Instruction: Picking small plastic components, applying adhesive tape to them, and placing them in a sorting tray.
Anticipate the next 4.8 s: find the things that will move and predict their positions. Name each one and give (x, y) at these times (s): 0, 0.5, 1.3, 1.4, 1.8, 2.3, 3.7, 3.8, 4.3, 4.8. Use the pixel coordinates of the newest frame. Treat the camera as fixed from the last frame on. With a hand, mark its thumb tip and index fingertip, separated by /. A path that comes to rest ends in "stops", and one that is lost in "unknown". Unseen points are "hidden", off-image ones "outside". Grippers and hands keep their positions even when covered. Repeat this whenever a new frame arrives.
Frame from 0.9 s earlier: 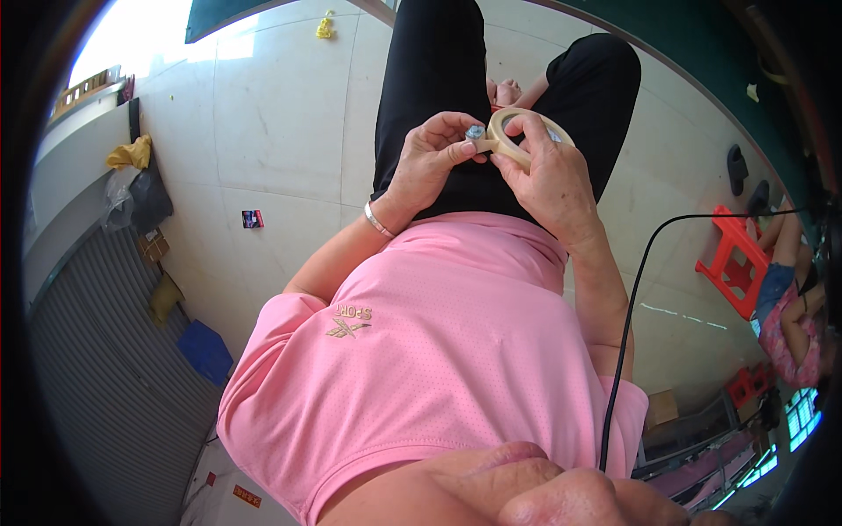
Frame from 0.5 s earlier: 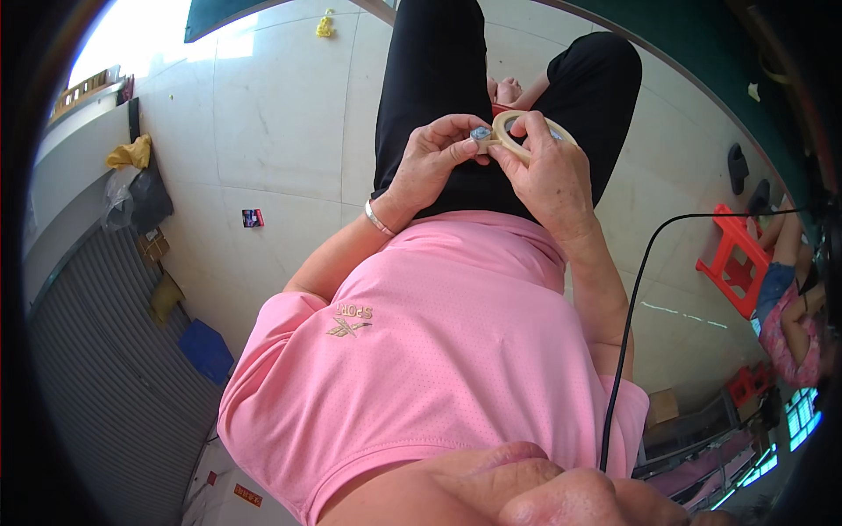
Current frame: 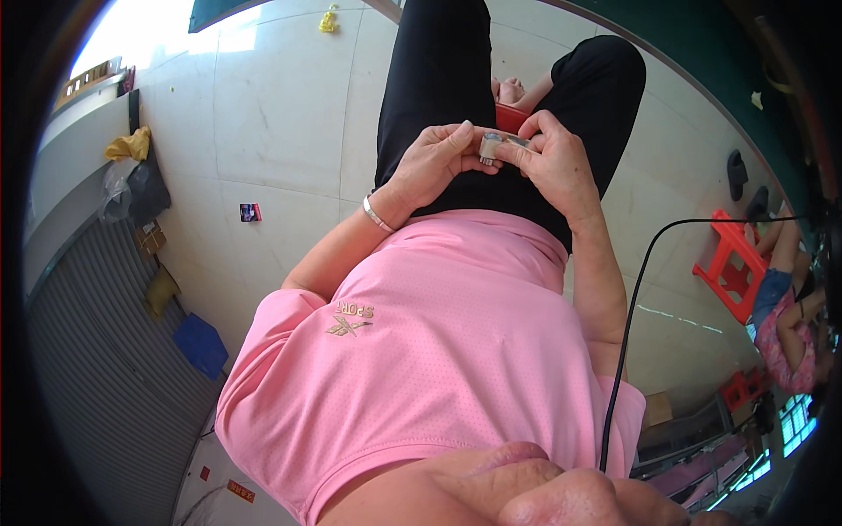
roll of beige masking tape: (516, 146) (516, 147) (518, 141) (521, 140) (520, 140) (520, 137) (522, 131) (521, 130) (522, 133) (533, 135)
left hand: (476, 126)/(501, 133) (485, 132)/(504, 136) (487, 137)/(498, 132) (488, 137)/(500, 132) (486, 137)/(500, 129) (502, 152)/(497, 129) (485, 143)/(496, 128) stops
right hand: (494, 148)/(524, 140) (492, 147)/(526, 142) (505, 148)/(527, 142) (503, 146)/(529, 139) (498, 145)/(531, 140) (499, 139)/(527, 138) (491, 136)/(527, 131) (491, 134)/(527, 128) (499, 150)/(519, 131) (507, 143)/(524, 122)

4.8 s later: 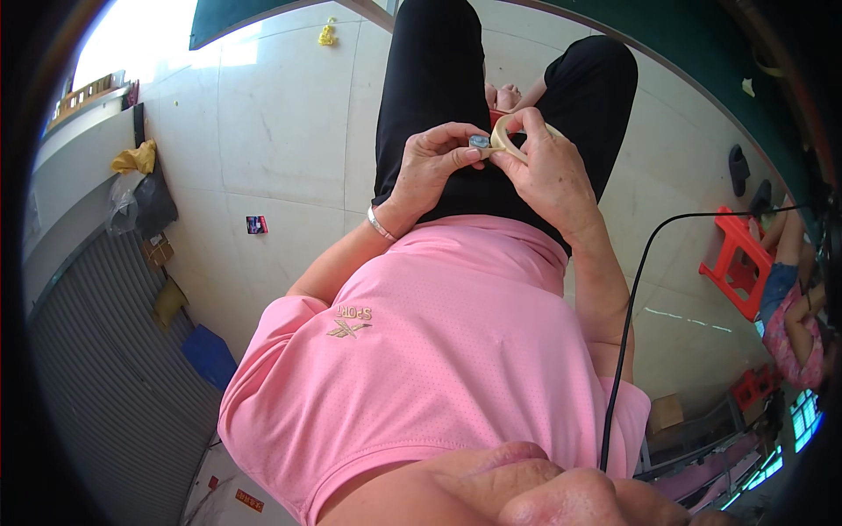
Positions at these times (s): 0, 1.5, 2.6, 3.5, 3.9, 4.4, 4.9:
roll of beige masking tape: (525, 139) (536, 142) hidden hidden (519, 159) stops
left hand: (479, 152)/(485, 134) (482, 152)/(489, 131) (486, 156)/(488, 139) (491, 162)/(494, 146) (467, 137)/(491, 126) (478, 126)/(498, 126) (473, 127)/(496, 109)
right hand: (499, 148)/(515, 127) (490, 153)/(498, 133) (485, 155)/(492, 159) (491, 158)/(492, 166) (512, 135)/(510, 145) (516, 161)/(516, 143) (518, 168)/(516, 121)

